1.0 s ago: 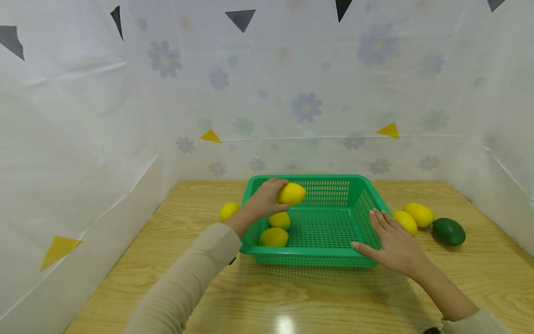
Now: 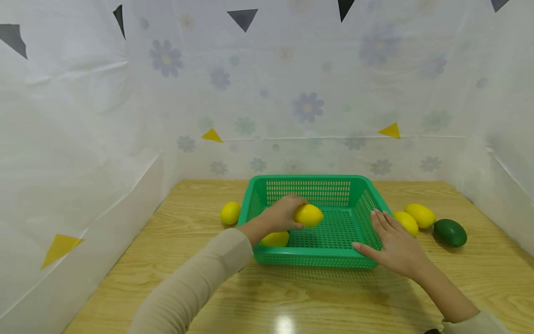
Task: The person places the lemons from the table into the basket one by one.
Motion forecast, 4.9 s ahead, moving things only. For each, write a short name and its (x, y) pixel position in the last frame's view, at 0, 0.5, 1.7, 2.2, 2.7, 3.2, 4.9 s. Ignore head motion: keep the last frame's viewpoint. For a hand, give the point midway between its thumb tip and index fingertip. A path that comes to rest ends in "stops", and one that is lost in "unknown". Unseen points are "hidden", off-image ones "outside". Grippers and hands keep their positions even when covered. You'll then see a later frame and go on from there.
yellow lemon: (309, 216) (310, 228) (310, 241) (303, 240) stops
left hand: (309, 217) (311, 229) (310, 240) (310, 229) (299, 212) (288, 202) (244, 187)

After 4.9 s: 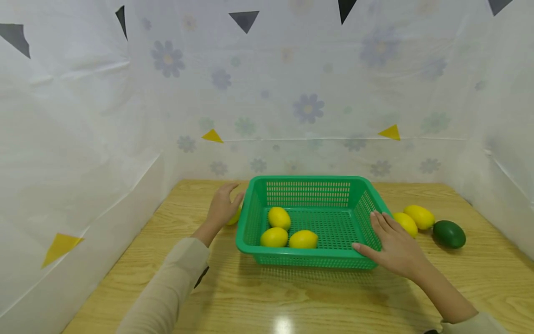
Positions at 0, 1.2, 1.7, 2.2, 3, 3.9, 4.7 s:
yellow lemon: (234, 216) (232, 211) (232, 210) (232, 210) (235, 212) (234, 209) (234, 202)
left hand: (244, 188) (235, 212) (234, 215) (232, 216) (234, 215) (235, 210) (234, 204)

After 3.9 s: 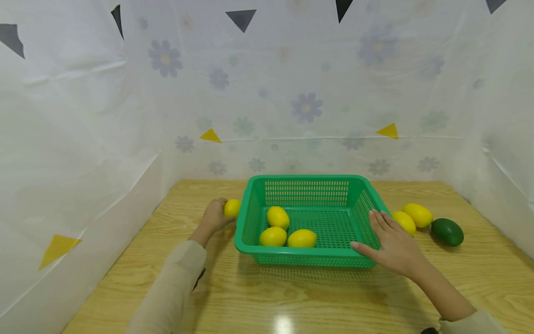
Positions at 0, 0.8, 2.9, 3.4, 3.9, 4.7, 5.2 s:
yellow lemon: (233, 209) (232, 202) (239, 182) (249, 182) (259, 183) (276, 189) (286, 197)
left hand: (234, 210) (233, 204) (240, 183) (250, 183) (260, 184) (277, 190) (287, 197)

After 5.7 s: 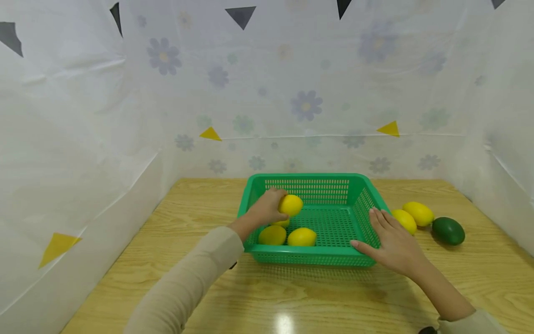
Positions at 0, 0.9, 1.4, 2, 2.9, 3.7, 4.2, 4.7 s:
yellow lemon: (290, 206) (298, 218) (300, 226) (301, 220) stops
left hand: (292, 206) (299, 220) (304, 226) (300, 217) (274, 197) (270, 207) (272, 214) unknown

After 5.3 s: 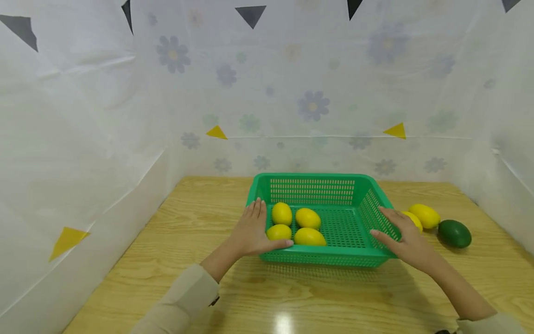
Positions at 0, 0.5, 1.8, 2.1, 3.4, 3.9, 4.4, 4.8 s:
yellow lemon: (413, 222) (413, 222) (408, 221) (409, 221) hidden hidden hidden (407, 213)
right hand: (379, 219) (403, 208) (414, 218) (414, 219) unknown

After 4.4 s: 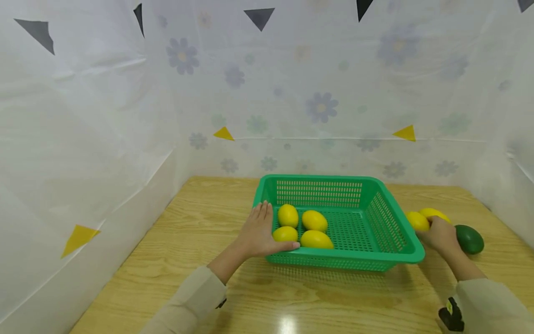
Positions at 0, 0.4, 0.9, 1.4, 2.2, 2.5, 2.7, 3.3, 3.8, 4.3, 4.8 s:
yellow lemon: hidden (416, 217) (417, 211) (418, 205) (417, 196) (414, 193) (414, 191) (400, 188) (383, 190) (373, 195) (362, 204)

